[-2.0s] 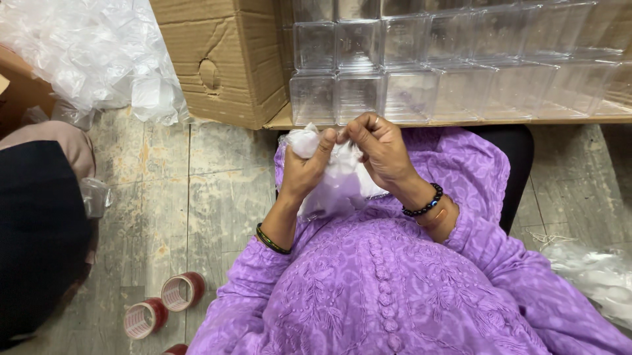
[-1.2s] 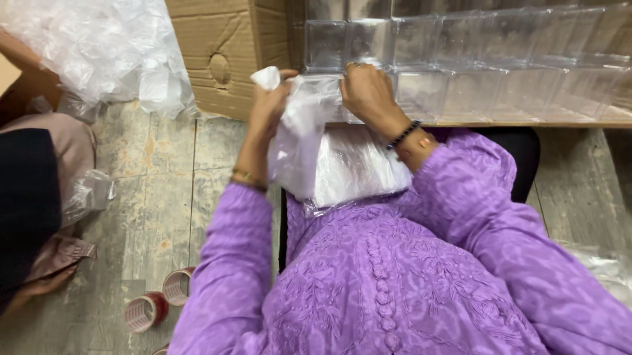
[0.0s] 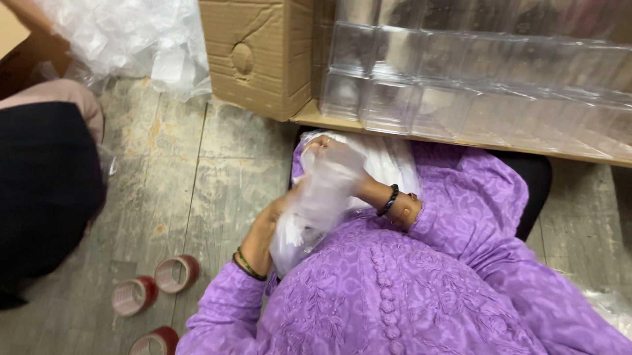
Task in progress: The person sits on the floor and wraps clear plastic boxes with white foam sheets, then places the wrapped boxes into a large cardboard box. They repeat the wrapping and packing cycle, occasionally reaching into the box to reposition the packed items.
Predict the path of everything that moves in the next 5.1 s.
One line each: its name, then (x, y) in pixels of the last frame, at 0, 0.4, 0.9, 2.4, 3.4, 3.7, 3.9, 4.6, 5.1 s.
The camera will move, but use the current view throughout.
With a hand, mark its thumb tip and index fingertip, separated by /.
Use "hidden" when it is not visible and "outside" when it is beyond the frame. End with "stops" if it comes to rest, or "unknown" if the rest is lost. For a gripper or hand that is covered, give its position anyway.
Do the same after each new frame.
bunch of thin plastic bags: (294, 232) (245, 224) (284, 162) (348, 182) (330, 175) (320, 192) (309, 220) (240, 195) (349, 172)
clear plastic box with bag: (331, 177) (219, 171) (209, 149) stops
clear plastic box with bag: hidden hidden hidden hidden (383, 113) (357, 147) (356, 173) (252, 146) (252, 146)
left hand: (293, 204)/(310, 194) (218, 161)/(232, 163) (264, 131)/(269, 116) (366, 139)/(362, 153) (350, 103)/(356, 105) (335, 124)/(344, 126) (333, 175)/(341, 176) (236, 147)/(211, 161) (359, 136)/(357, 129)
right hand: (317, 150)/(310, 149) (363, 161)/(363, 153) (314, 171)/(308, 135) (384, 146)/(382, 149) (415, 108)/(414, 114) (388, 132)/(389, 141) (371, 134)/(369, 139) (382, 155)/(385, 149) (359, 170)/(358, 141)

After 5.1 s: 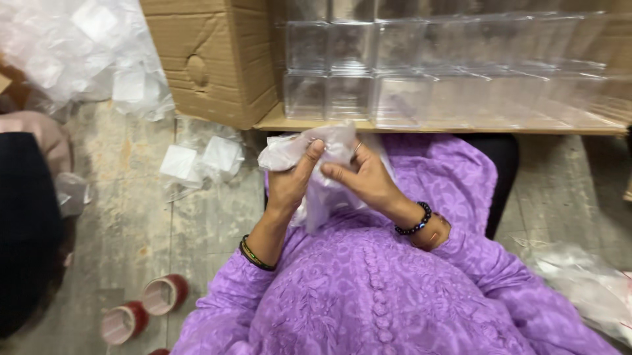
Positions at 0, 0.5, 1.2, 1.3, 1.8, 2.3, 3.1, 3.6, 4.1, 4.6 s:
bunch of thin plastic bags: (316, 173) (350, 173) (352, 175) (352, 177) (336, 219) (354, 158) (298, 186) (292, 208) (293, 206) (306, 202)
clear plastic box with bag: hidden hidden hidden hidden hidden (392, 107) (310, 143) (282, 168) (278, 165) (351, 143)
left hand: (319, 136)/(318, 128) (365, 141)/(354, 142) (364, 140)/(357, 145) (364, 142)/(354, 152) (337, 174)/(341, 184) (367, 89)/(371, 73) (272, 123)/(279, 118) (264, 157)/(280, 158) (268, 152)/(273, 147) (336, 172)/(338, 165)
right hand: (326, 169)/(323, 140) (380, 144)/(380, 140) (379, 146)/(376, 139) (378, 143)/(374, 140) (411, 163)/(406, 156) (424, 91)/(425, 85) (347, 126)/(343, 131) (304, 144)/(312, 159) (295, 185)/(286, 133) (367, 110)/(340, 112)

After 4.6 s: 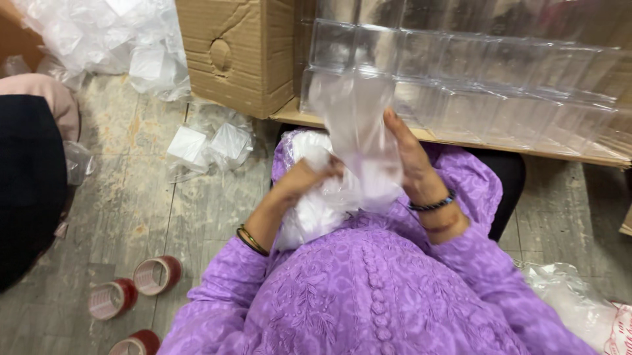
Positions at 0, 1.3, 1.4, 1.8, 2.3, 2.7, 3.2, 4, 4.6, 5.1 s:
bunch of thin plastic bags: (311, 197) (322, 203) (321, 206) (320, 207) (322, 210) (311, 214) (309, 205) (281, 172) (349, 174) (371, 181)
clear plastic box with bag: (365, 143) (341, 158) (340, 160) (342, 164) (349, 162) (351, 170) (345, 155) hidden hidden hidden
left hand: (344, 171)/(347, 165) (339, 181)/(332, 132) (341, 182)/(330, 136) (334, 192)/(323, 138) (346, 181)/(333, 128) (323, 142)/(345, 143) (342, 161)/(316, 131) (264, 118)/(277, 115) (370, 132)/(356, 135) (388, 143)/(385, 152)
right hand: (387, 112)/(357, 111) (350, 188)/(355, 139) (349, 192)/(353, 142) (345, 199)/(353, 154) (343, 193)/(353, 142) (352, 201)/(352, 149) (335, 176)/(344, 133) (321, 164)/(322, 124) (395, 128)/(392, 129) (417, 143)/(413, 149)

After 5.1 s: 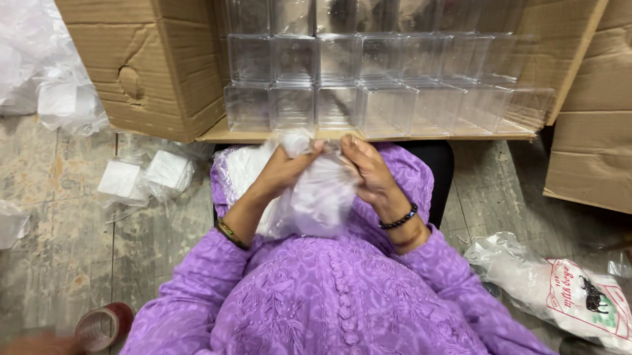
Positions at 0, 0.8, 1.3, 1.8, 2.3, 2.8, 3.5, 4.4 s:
bunch of thin plastic bags: (311, 187) (322, 168) (266, 231) (142, 285) (161, 249) (279, 186) (288, 186) (284, 172)
clear plastic box with bag: hidden (376, 127) (360, 198) (158, 214) (188, 180) stops
left hand: (321, 148)/(321, 157) (350, 108)/(350, 115) (328, 208)/(337, 195) (114, 231)/(134, 243) (172, 189)/(142, 206) (257, 128)/(273, 127) (295, 150)/(283, 156) (297, 117)/(302, 112)
right hand: (348, 144)/(346, 150) (405, 121)/(401, 127) (363, 143)/(360, 139) (405, 109)/(449, 86) (401, 117)/(421, 85) (304, 115)/(326, 82) (315, 146)/(312, 150) (368, 119)/(365, 116)

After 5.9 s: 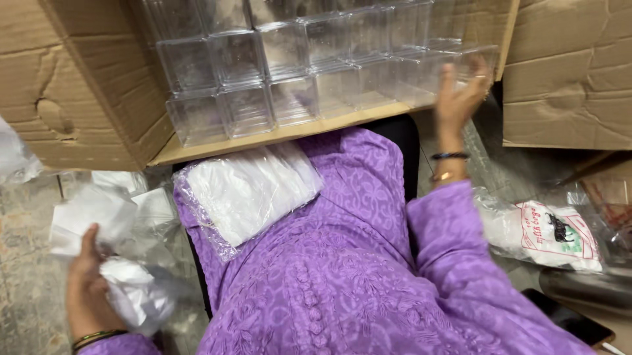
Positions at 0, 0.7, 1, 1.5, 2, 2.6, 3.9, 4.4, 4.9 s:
bunch of thin plastic bags: (138, 291) (312, 124) (323, 124) (212, 161) (246, 158) (264, 168) (266, 193) (255, 160) (253, 205)
clear plastic box with bag: (101, 217) (125, 219) stops
clear plastic box with bag: hidden hidden hidden hidden hidden hidden hidden (263, 103) (270, 164)
clear plastic box: (472, 74) (461, 77) (459, 79) hidden hidden hidden hidden hidden hidden
left hand: (99, 215)/(114, 226) (369, 96)/(351, 98) (387, 92)/(376, 92) (233, 118)/(226, 114) (187, 122)/(194, 92) (253, 139)/(249, 134) (263, 157)/(272, 161) (239, 84)/(241, 77) (243, 146)/(249, 139)
right hand: (445, 64)/(474, 55) (453, 67)/(483, 56) (446, 71)/(481, 53) (303, 102)/(322, 73) (259, 164)/(255, 137) (278, 129)/(279, 133) (297, 138)/(298, 147) (287, 78)/(289, 74) (294, 134)/(297, 138)

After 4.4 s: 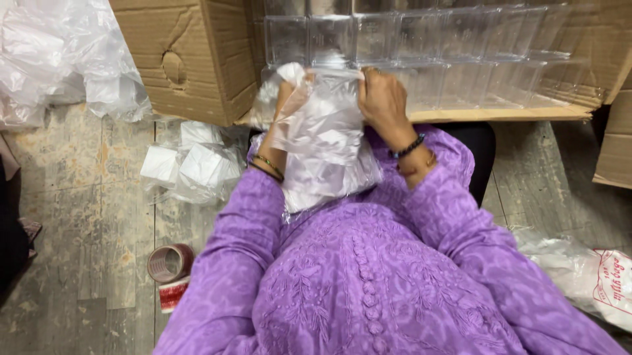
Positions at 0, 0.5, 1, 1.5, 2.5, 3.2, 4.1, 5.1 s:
bunch of thin plastic bags: (311, 148) (300, 190) (253, 219) (210, 171) (304, 176) (332, 170) (348, 143) (269, 236)
clear plastic box with bag: (334, 94) (328, 154) (219, 146) (189, 137) stops
clear plastic box with bag: hidden hidden hidden hidden hidden hidden (381, 89) (276, 191)
left hand: (313, 73)/(316, 67) (304, 133)/(310, 127) (209, 172)/(202, 147) (192, 134)/(183, 155) (316, 132)/(313, 139) (345, 140)/(343, 148) (358, 79)/(354, 59) (239, 192)/(252, 178)
right hand: (362, 73)/(364, 70) (354, 130)/(357, 135) (313, 146)/(319, 142) (332, 150)/(335, 146) (336, 136)/(332, 136) (373, 130)/(361, 146) (406, 64)/(408, 83) (273, 166)/(274, 159)

